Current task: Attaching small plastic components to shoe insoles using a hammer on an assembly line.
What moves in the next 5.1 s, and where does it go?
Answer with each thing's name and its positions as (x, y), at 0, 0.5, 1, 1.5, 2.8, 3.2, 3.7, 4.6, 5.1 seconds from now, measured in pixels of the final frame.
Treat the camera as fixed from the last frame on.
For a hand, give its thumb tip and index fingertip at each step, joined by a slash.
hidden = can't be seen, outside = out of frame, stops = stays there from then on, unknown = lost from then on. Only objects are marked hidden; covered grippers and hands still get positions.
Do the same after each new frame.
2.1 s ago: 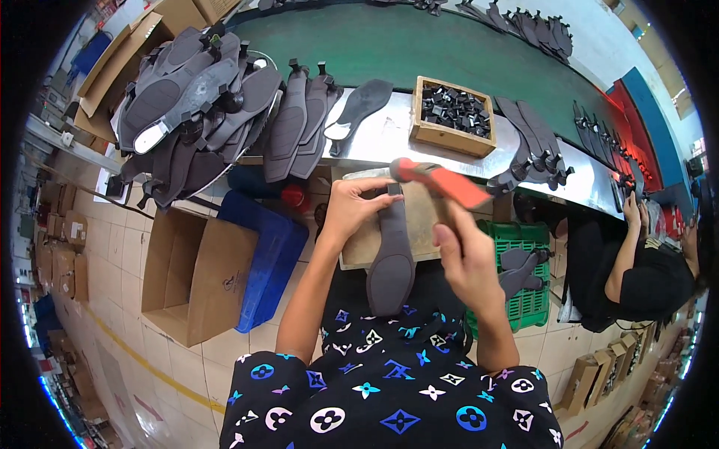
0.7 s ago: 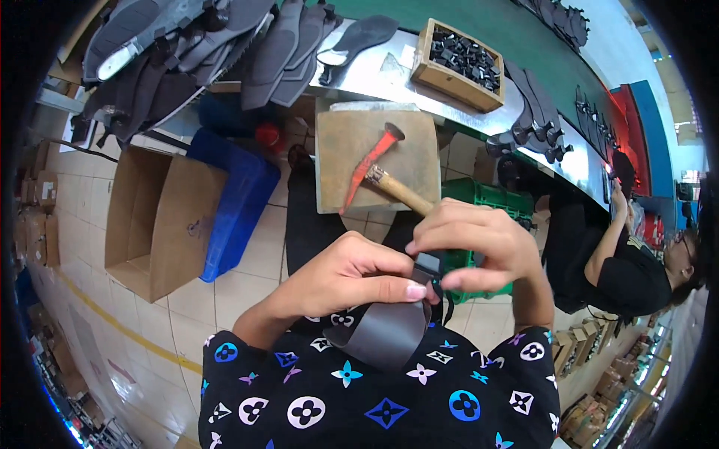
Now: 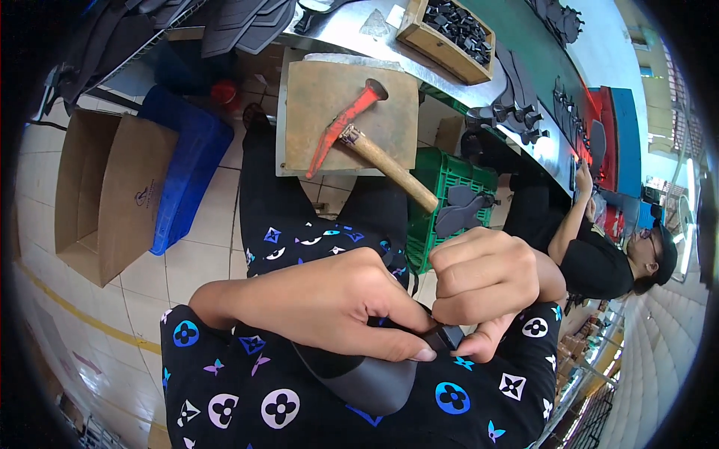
dark gray heeled shoe sole: (376, 378) (379, 325) (357, 329) (355, 336) (346, 323) (339, 317) (344, 237) outside outside
left hand: (406, 358)/(409, 344) (432, 277)/(435, 294) (431, 276)/(432, 297) (439, 271)/(438, 296) (425, 271)/(426, 275) (425, 263)/(426, 271) (450, 207)/(458, 165) (431, 167)/(430, 126) (433, 112)/(454, 47)
right hand: (458, 356)/(439, 311) (499, 258)/(413, 239) (492, 247)/(411, 253) (468, 251)/(413, 244) (475, 244)/(412, 247) (457, 243)/(408, 241) (428, 262)/(411, 234) (523, 84)/(525, 89) (508, 115)/(473, 83)

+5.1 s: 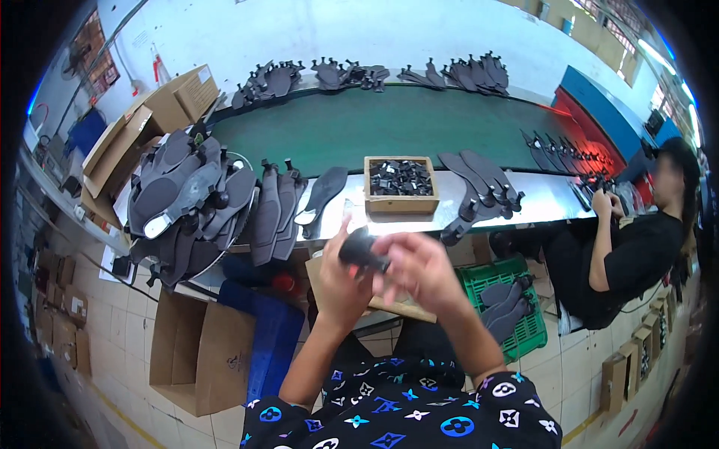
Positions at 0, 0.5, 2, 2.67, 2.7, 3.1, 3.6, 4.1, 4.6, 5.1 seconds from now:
red-headed hammer with wooden handle: (388, 305) (433, 314) (423, 238) (365, 243) (364, 244) (370, 246) (407, 245) (382, 264) (362, 288) (370, 291)
dark gray heeled shoe sole: (362, 253) (355, 297) (363, 295) (384, 311) (384, 311) (385, 313) (383, 312) (386, 313) (388, 374) (383, 394)
small black plastic heel tip: hidden hidden (386, 259) (360, 255) (361, 257) (361, 256) (361, 258) (370, 283) (384, 317) (408, 344)
left hand: (380, 262)/(353, 229) (347, 254)/(319, 230) (365, 259)/(357, 251) (363, 266)/(358, 254) (363, 266)/(358, 254) (364, 265)/(359, 256) (363, 271)/(351, 243) (366, 279)/(354, 247) (384, 334)/(392, 342) (397, 365)/(412, 366)
right hand: (401, 243)/(384, 235) (448, 332)/(451, 319) (389, 263)/(387, 254) (367, 258)/(367, 248) (368, 259)/(367, 248) (373, 265)/(372, 252) (410, 288)/(408, 260) (404, 289)/(399, 266) (393, 299)/(383, 281) (410, 354)/(397, 340)

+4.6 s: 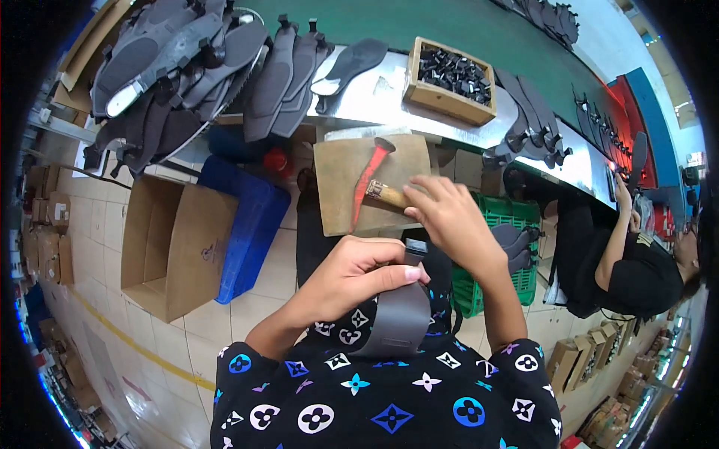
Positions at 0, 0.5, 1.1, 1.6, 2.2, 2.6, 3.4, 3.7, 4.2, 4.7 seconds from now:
red-headed hammer with wooden handle: (382, 192) (392, 199) (392, 199) (392, 199) (392, 199) (392, 199) (392, 199) (392, 199) (464, 282) (518, 246)
dark gray heeled shoe sole: (397, 314) (406, 364) (418, 318) (375, 341) (372, 320) (384, 279) (285, 79) stops
dark gray heeled shoe sole: hidden hidden hidden hidden hidden hidden (528, 94) (365, 167) (378, 200) (378, 200)
small black plastic heel tip: (416, 245) (448, 297) (452, 278) (454, 266) (443, 247) (476, 214) hidden hidden hidden hidden
left hand: (414, 270)/(417, 279) (429, 323)/(441, 323) (441, 264)/(439, 266) (436, 274)/(439, 270) (432, 254)/(437, 263) (399, 261)/(409, 252) (440, 158)/(445, 69) (362, 136)/(352, 110) (420, 97)/(421, 79) (458, 68)/(460, 64)
right hand: (418, 216)/(410, 189) (455, 318)/(433, 286) (459, 252)/(443, 235) (466, 280)/(440, 246) (457, 253)/(424, 241) (494, 212)/(478, 206) (515, 134)/(530, 109) (407, 211)/(446, 167) (464, 290)/(466, 284) (489, 249)/(485, 237)

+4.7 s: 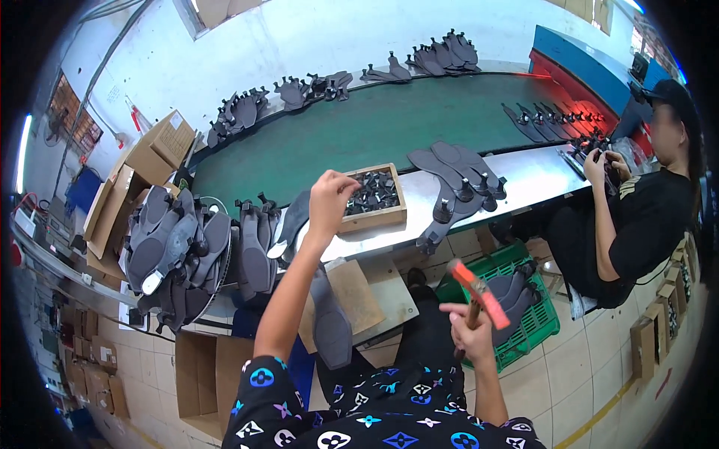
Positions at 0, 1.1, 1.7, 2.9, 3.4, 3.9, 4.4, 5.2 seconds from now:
red-headed hammer with wooden handle: (476, 301) (365, 269) (317, 249) (324, 281) (320, 272) (341, 268) (333, 319) (333, 319)
dark gray heeled shoe sole: (329, 320) (329, 320) (347, 325) (344, 326) (344, 325) (331, 340) (337, 421) (359, 363)
small black plastic heel tip: hidden (327, 312) (319, 273) (321, 271) (322, 273) (321, 307) (359, 378) (389, 321)
left hand: (355, 189)/(354, 185) (326, 321)/(315, 320) (323, 276)/(317, 265) (321, 278)/(321, 267) (332, 291)/(295, 256) (326, 319)/(328, 308) (351, 396)/(367, 395) (343, 380)/(359, 367)
right hand: (449, 317)/(443, 309) (331, 319)/(334, 308) (323, 268)/(325, 260) (340, 305)/(339, 285) (342, 301)/(339, 290) (349, 293)/(343, 270) (364, 387)/(351, 368) (400, 310)/(404, 299)

